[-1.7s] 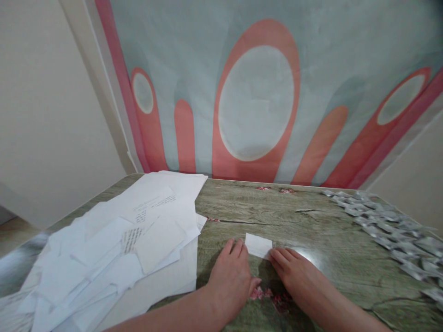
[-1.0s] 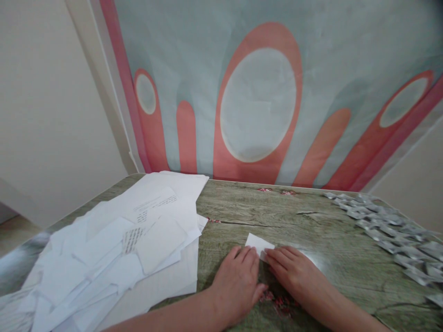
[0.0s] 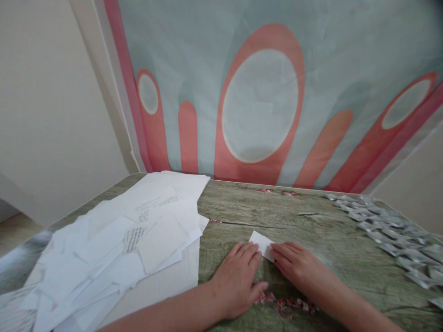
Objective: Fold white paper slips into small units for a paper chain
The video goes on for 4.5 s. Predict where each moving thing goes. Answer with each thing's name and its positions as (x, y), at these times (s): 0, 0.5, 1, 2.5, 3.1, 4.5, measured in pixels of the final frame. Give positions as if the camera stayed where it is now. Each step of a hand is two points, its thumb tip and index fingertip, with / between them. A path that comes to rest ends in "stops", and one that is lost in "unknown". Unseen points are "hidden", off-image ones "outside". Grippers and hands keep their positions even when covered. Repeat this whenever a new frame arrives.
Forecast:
right hand: (278, 263)/(270, 258) (276, 262)/(268, 258) (278, 261)/(267, 254) (268, 246)/(271, 251) stops

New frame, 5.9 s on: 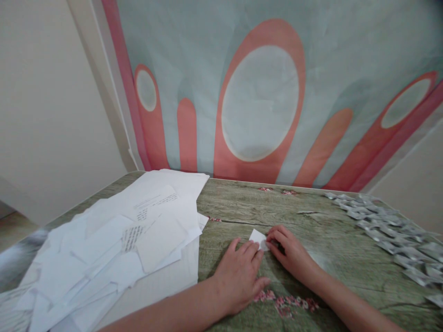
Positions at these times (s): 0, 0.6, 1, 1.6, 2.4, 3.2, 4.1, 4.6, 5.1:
left hand: (276, 283)/(267, 254) (273, 280)/(265, 252) (273, 280)/(265, 253) (273, 278)/(265, 254) (267, 276)/(264, 255) (251, 255)/(254, 255) (253, 254)/(252, 255) (255, 254)/(253, 255) (255, 252)/(255, 253)
right hand: (270, 243)/(267, 244) (273, 260)/(264, 251) (283, 260)/(272, 248) (285, 258)/(276, 250) (276, 261)/(264, 252) (276, 264)/(255, 249) (284, 265)/(260, 246) (288, 269)/(259, 252) (294, 271)/(258, 252)

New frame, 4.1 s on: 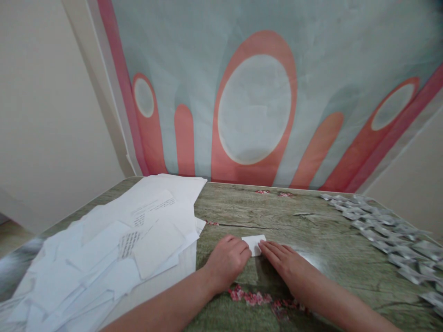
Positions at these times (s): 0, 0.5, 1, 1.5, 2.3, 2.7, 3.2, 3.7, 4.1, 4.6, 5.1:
left hand: (250, 257)/(249, 258) (252, 258)/(251, 259) (252, 256)/(252, 257) (253, 248)/(252, 251) (252, 245)/(252, 246) (252, 245)/(252, 246) (252, 246)/(253, 241) (254, 247)/(250, 237) (253, 246)/(248, 231) (253, 244)/(244, 227) (251, 244)/(238, 221)
right hand: (281, 268)/(258, 249) (285, 272)/(257, 255) (291, 274)/(255, 255) (298, 276)/(257, 253) (297, 275)/(257, 253) (299, 276)/(257, 251) (294, 277)/(255, 254) (292, 276)/(255, 255) (288, 276)/(253, 256) (275, 270)/(252, 257) (271, 266)/(251, 254)

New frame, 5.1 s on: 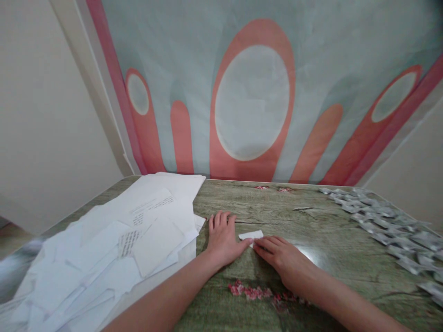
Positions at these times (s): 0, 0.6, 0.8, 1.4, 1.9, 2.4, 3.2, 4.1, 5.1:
left hand: (250, 239)/(237, 217) (243, 235)/(240, 221) (239, 233)/(243, 227) (246, 240)/(240, 234) (245, 241)/(241, 234) (244, 242)/(240, 235) (246, 242)/(250, 237) (249, 243)/(254, 242) (254, 251)/(253, 244)
right hand: (270, 261)/(250, 250) (274, 264)/(251, 249) (273, 264)/(251, 248) (276, 268)/(249, 249) (275, 265)/(249, 249) (273, 265)/(249, 249) (276, 266)/(248, 248) (275, 267)/(250, 250) (275, 250)/(256, 240)

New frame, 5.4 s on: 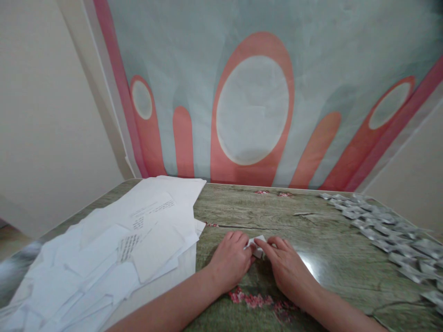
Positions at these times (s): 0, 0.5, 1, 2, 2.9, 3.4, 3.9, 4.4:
left hand: (253, 258)/(255, 249) (256, 261)/(254, 252) (256, 262)/(255, 250) (249, 261)/(244, 253) (245, 247)/(244, 246) (249, 252)/(252, 239) (251, 246)/(250, 247) (253, 259)/(251, 256)
right hand: (275, 258)/(256, 241) (272, 258)/(256, 241) (274, 255)/(259, 243) (272, 251)/(262, 244) (261, 250)/(263, 245) (261, 252)/(264, 253) (264, 248)/(264, 251) (263, 254)/(262, 259)

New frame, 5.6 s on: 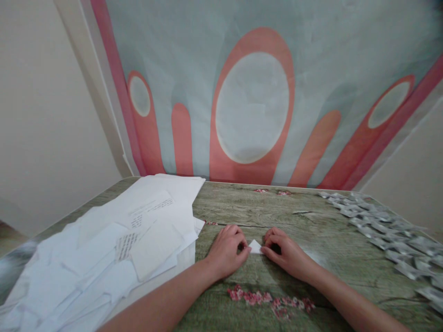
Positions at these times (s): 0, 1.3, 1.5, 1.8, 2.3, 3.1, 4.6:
small folded white paper slip: (255, 248) (254, 247) (254, 245) (250, 240) stops
left hand: (249, 250)/(246, 250) (258, 257)/(259, 254) (255, 255)/(257, 250) (251, 250)/(254, 246) (250, 253)/(254, 245) (249, 251)/(249, 247) (248, 248)/(243, 238)
right hand: (264, 249)/(268, 255) (265, 248)/(265, 249) (268, 248)/(260, 246) (267, 252)/(252, 247) (268, 249)/(260, 250) (264, 251)/(254, 249) (262, 245)/(258, 242)

